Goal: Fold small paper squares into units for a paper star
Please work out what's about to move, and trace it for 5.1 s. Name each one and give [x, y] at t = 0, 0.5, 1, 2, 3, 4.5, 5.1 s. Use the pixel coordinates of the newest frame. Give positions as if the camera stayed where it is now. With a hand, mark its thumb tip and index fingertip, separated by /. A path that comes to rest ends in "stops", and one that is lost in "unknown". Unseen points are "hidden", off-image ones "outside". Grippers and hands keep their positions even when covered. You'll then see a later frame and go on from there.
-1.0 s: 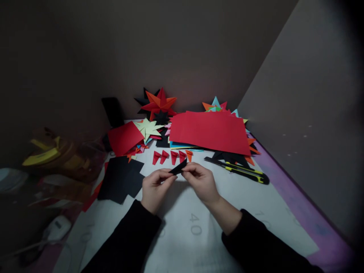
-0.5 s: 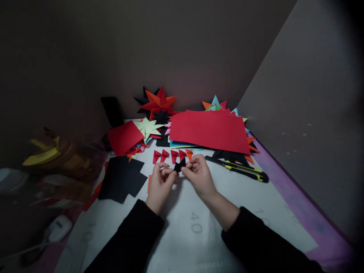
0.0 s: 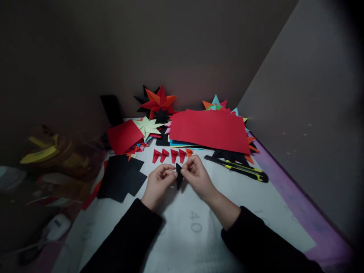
black folded paper unit: [179, 176] [172, 172] [174, 174] [179, 175] [178, 167] [180, 175] [180, 172]
left hand: [178, 173]/[174, 168] [173, 170]/[169, 177] [173, 170]/[171, 166] [176, 173]/[176, 166] [172, 170]/[171, 169] [176, 175]/[179, 172] [177, 175]/[176, 166]
right hand: [182, 170]/[188, 166] [175, 176]/[179, 170] [179, 178]/[181, 171] [182, 171]/[180, 168] [184, 165]/[186, 167] [181, 172]/[182, 168] [183, 169]/[185, 168]

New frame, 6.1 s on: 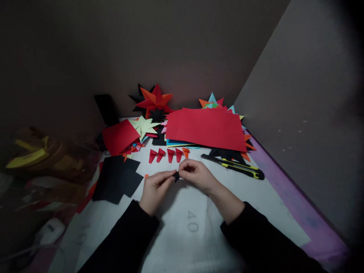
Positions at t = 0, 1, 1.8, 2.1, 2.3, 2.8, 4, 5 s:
black folded paper unit: [176, 176] [178, 176] [175, 176] [175, 176] [174, 173] [168, 170] [172, 180] [197, 153]
left hand: [173, 178]/[177, 173] [175, 176]/[176, 175] [172, 172]/[171, 176] [177, 176]/[173, 174] [178, 178]/[171, 168] [173, 171]/[169, 171] [163, 165]/[164, 173] [180, 179]/[184, 188]
right hand: [178, 173]/[180, 173] [179, 174]/[178, 173] [177, 170]/[180, 166] [177, 171]/[182, 169] [178, 167]/[184, 165] [174, 177]/[177, 170] [176, 174]/[181, 179] [198, 151]/[199, 155]

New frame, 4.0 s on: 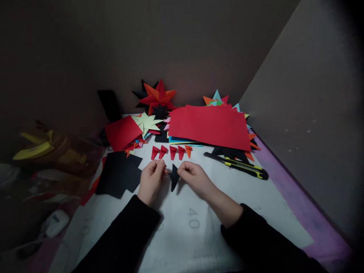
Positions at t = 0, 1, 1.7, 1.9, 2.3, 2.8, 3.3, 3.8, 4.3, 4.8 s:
black folded paper unit: [174, 177] [199, 151] [196, 154] [195, 154] [197, 158] [197, 149] stops
small black paper square: [133, 178] [133, 178] [133, 178] [134, 180] [120, 184] [173, 169] [178, 162] [177, 164] [180, 163] [178, 161]
left hand: [165, 161]/[166, 169] [182, 175]/[185, 185] [169, 171]/[173, 173] [137, 172]/[131, 162] [126, 172]/[118, 178] [170, 167]/[168, 167] [169, 155]/[174, 156] [172, 164]/[173, 159] [175, 164]/[174, 163] [175, 165]/[172, 170]
right hand: [178, 170]/[183, 175] [201, 148]/[201, 153] [198, 147]/[201, 148] [197, 149]/[198, 150] [192, 155]/[191, 157] [188, 166]/[180, 167] [195, 168]/[184, 164] [185, 166]/[182, 165] [186, 161]/[192, 163] [187, 158]/[189, 163]

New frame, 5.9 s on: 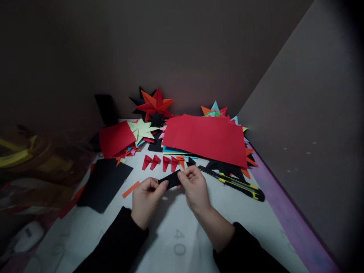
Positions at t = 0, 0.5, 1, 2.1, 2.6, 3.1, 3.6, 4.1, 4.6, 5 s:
left hand: [165, 182]/[158, 194] [165, 181]/[161, 185] [164, 180]/[158, 175] [165, 181]/[159, 175] [164, 181]/[159, 176] [166, 183]/[161, 179] [168, 182]/[164, 177] [170, 185]/[166, 180] [170, 188]/[164, 171] [168, 188]/[164, 174]
right hand: [179, 171]/[184, 177] [177, 175]/[178, 174] [178, 176]/[178, 174] [178, 175]/[178, 174] [177, 175]/[178, 174] [179, 176]/[180, 181] [168, 182]/[171, 183] [184, 169]/[187, 174] [175, 179]/[180, 186] [166, 186]/[170, 186]

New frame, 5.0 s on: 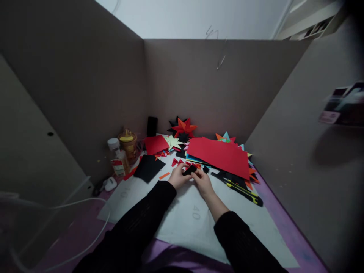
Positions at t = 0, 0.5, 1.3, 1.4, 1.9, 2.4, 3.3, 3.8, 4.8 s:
small black paper square: [191, 170] [190, 170] [189, 168] [190, 167] [195, 169] [193, 168] [195, 174] [197, 174] [199, 177]
left hand: [192, 176]/[189, 168] [189, 178]/[190, 167] [186, 174]/[187, 169] [188, 174]/[187, 169] [191, 176]/[189, 170] [191, 175]/[187, 168] [189, 176]/[192, 171] [189, 175]/[193, 169] [196, 179]/[196, 172]

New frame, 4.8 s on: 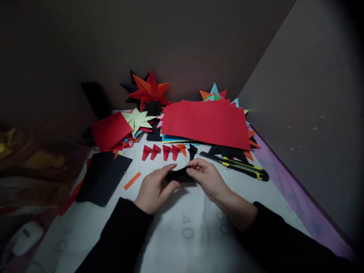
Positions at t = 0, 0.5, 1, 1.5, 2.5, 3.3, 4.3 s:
small black paper square: [181, 175] [170, 174] [169, 181] [165, 180] [165, 180] [165, 180] [159, 178]
left hand: [177, 181]/[176, 167] [170, 178]/[167, 170] [162, 192]/[169, 188] [160, 205]/[171, 195] [161, 206]/[174, 188] [163, 205]/[174, 189] [159, 202]/[168, 187]
right hand: [186, 170]/[187, 167] [176, 193]/[170, 184] [177, 191]/[170, 196] [175, 182]/[174, 186] [173, 179]/[175, 181] [173, 178]/[174, 182] [178, 179]/[166, 179]

